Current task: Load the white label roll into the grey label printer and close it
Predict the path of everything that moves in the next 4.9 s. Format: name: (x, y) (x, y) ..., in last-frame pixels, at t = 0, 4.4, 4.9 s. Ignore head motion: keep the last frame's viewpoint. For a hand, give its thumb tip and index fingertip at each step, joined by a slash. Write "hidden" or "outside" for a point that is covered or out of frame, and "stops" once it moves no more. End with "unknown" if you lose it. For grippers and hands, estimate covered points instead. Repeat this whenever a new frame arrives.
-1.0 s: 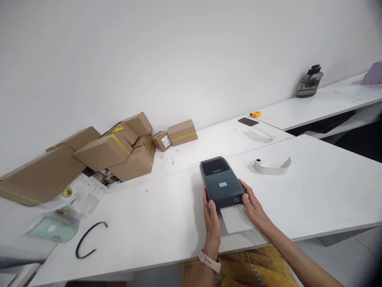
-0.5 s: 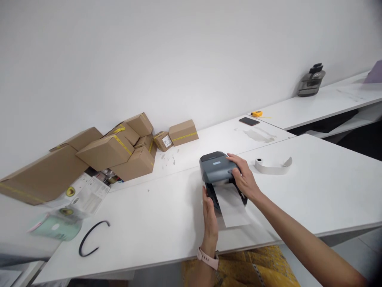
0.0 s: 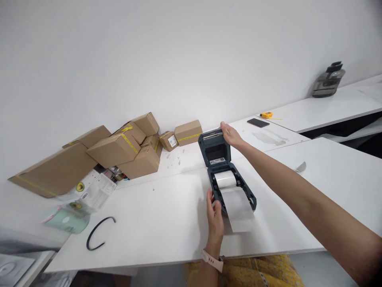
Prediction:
narrow white label roll: (300, 167) (226, 180) (226, 181)
left hand: (216, 200)/(209, 191) (214, 176)/(202, 168) (216, 176)/(204, 168)
right hand: (222, 123)/(219, 132) (216, 178)/(215, 173) unknown

